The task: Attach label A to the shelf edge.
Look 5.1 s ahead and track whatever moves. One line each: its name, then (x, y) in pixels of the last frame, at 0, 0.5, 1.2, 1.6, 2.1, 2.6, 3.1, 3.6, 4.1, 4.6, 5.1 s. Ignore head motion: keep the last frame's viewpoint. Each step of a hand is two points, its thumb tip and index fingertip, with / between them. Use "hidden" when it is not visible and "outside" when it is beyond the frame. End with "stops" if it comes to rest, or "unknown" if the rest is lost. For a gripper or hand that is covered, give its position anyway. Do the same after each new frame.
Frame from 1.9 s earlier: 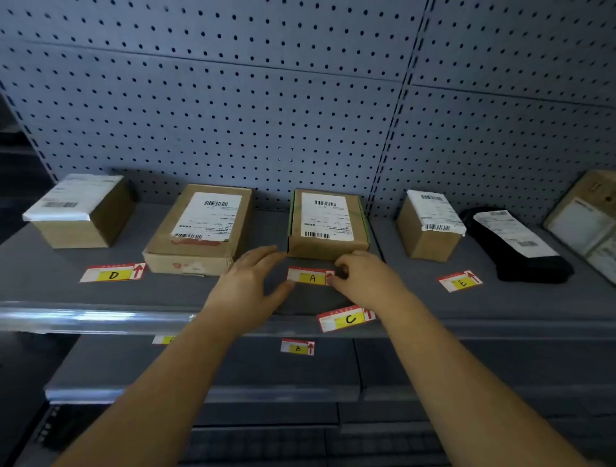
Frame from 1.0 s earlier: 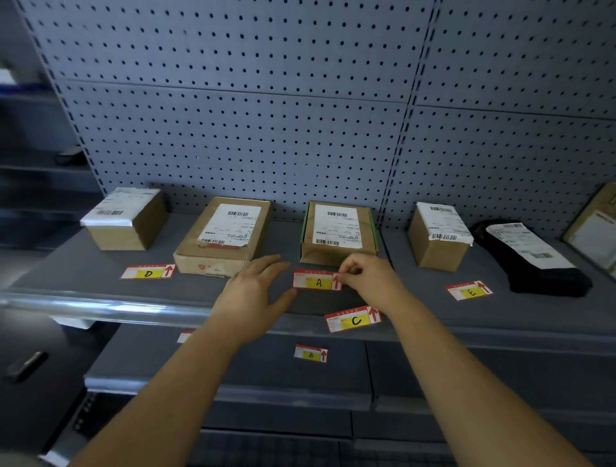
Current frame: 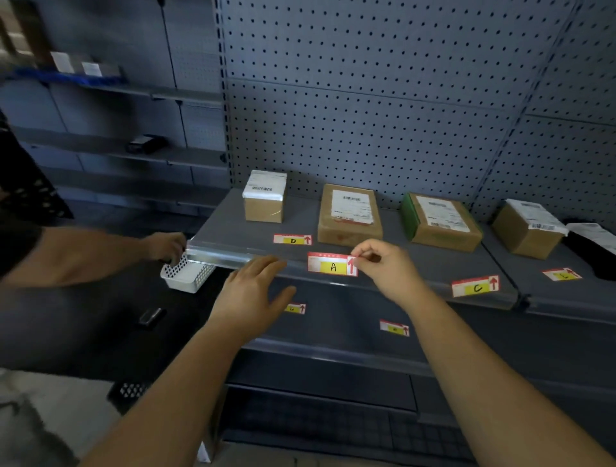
red and yellow label A: (332, 265) (305, 249) (286, 244) (278, 248) (262, 253) stops
left hand: (292, 287)/(283, 262) (267, 272)/(257, 258) (252, 269)/(242, 258) (249, 270)/(241, 260) (243, 273)/(238, 257) (239, 274)/(234, 255) (240, 273)/(235, 253) (241, 273)/(236, 252) (239, 273)/(236, 250) (246, 297)/(246, 273) (314, 375)/(307, 338)
right hand: (353, 260)/(351, 258) (322, 242)/(320, 240) (303, 236)/(300, 235) (292, 239)/(289, 238) (276, 239)/(269, 238) (265, 244)/(260, 240) (265, 248)/(257, 248) (265, 247)/(256, 247) (266, 246)/(262, 232) (279, 291)/(290, 268) (360, 379)/(367, 339)

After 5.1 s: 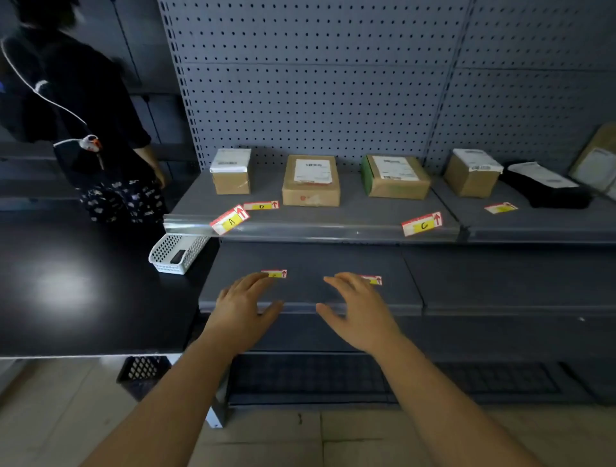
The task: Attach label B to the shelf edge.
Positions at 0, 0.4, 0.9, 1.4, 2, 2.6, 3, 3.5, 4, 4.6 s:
red and yellow label B: (372, 280) (372, 280) (372, 280) (372, 280) (369, 279) (369, 283) (371, 285) (371, 277) (358, 239) (348, 222)
left hand: (280, 301)/(275, 278) (325, 339)/(314, 313) (348, 297)/(342, 282) (368, 301)/(359, 294) (361, 298)/(351, 289) (354, 293)/(345, 284) (349, 291)/(343, 274) (347, 293)/(337, 269) (328, 258)/(318, 234) (320, 242)/(314, 221)
right hand: (320, 302)/(326, 274) (359, 339)/(362, 310) (374, 300)/(378, 284) (382, 294)/(385, 284) (378, 280)/(381, 273) (381, 283)/(380, 281) (388, 281)/(381, 275) (392, 266)/(382, 260) (379, 230)/(369, 221) (368, 212)/(359, 206)

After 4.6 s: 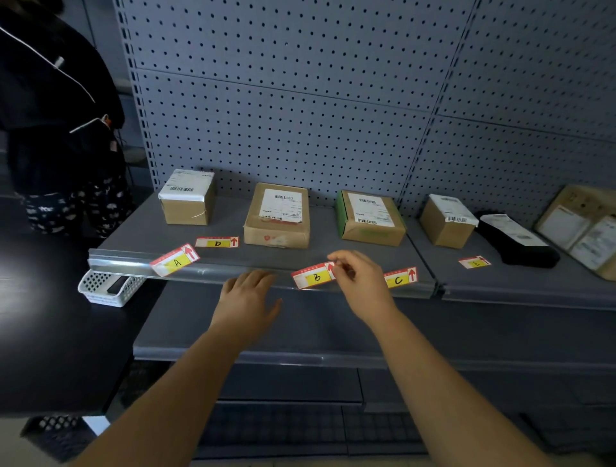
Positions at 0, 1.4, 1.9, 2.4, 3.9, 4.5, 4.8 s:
red and yellow label B: (314, 275) (308, 261) (305, 260) (297, 262) (295, 270) stops
left hand: (280, 296)/(275, 269) (283, 283)/(275, 267) (284, 283)/(273, 268) (282, 288)/(275, 268) (280, 292)/(276, 266) (292, 333)/(284, 306) (275, 366)/(270, 332)
right hand: (338, 266)/(329, 258) (330, 252)/(322, 246) (328, 252)/(319, 245) (316, 251)/(309, 249) (312, 267)/(311, 250) (340, 319)/(342, 292) (336, 357)/(342, 321)

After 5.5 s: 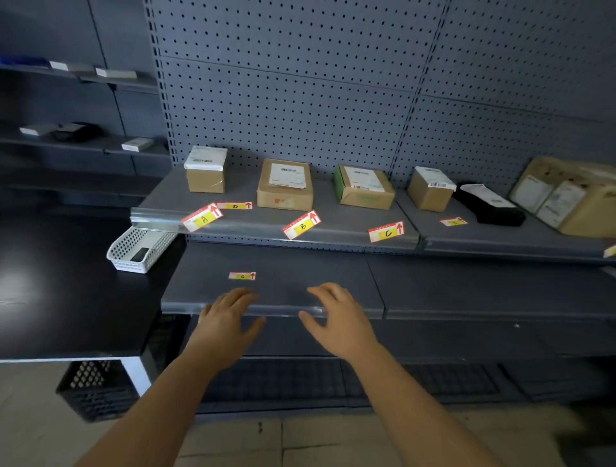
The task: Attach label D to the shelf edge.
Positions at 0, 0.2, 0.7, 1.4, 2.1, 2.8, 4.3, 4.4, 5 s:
red and yellow label D: (235, 205) (235, 205) (235, 205) (235, 205) (240, 213) (242, 216) (246, 211) (246, 208) (284, 204)
left hand: (262, 317)/(257, 295) (275, 282)/(269, 262) (248, 209)/(239, 191) (201, 194)/(196, 181) (209, 203)/(204, 187) (209, 206)/(205, 191) (220, 199)/(216, 186) (222, 199)/(218, 184) (261, 212)/(252, 194)
right hand: (302, 310)/(309, 286) (313, 271)/(319, 250) (281, 206)/(283, 189) (228, 205)/(237, 202) (246, 205)/(250, 204) (248, 209)/(252, 207) (255, 206)/(256, 201) (256, 200)/(255, 196) (300, 195)/(296, 195)

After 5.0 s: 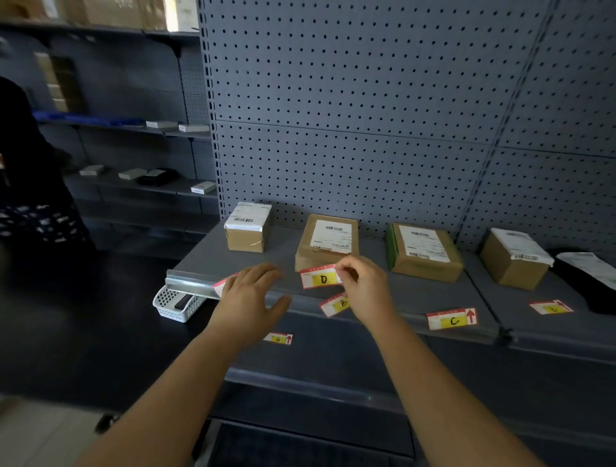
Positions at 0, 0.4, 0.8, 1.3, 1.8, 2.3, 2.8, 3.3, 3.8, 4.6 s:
red and yellow label D: (322, 276) (378, 299) (458, 343) outside outside outside outside outside stops
left hand: (289, 295)/(283, 270) (332, 330)/(327, 300) (409, 376)/(402, 337) outside/(595, 378) outside (615, 366)/(591, 337) (590, 358)/(570, 337) (577, 359)/(560, 339) (574, 357)/(557, 339) (575, 362)/(556, 343)
right hand: (340, 271)/(334, 271) (394, 312)/(390, 296) (483, 362)/(481, 343) outside outside outside outside outside stops

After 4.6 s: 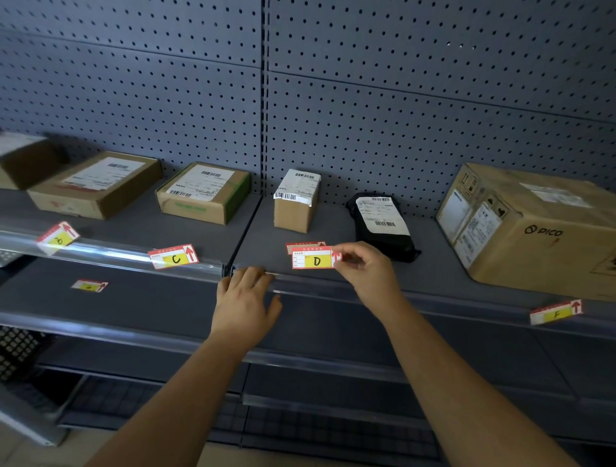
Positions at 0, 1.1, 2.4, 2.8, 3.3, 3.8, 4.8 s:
left hand: (277, 297)/(272, 279) (273, 297)/(266, 274) (269, 297)/(262, 275) (268, 301)/(258, 290) (269, 293)/(262, 279) (269, 296)/(262, 279) (274, 298)/(266, 285)

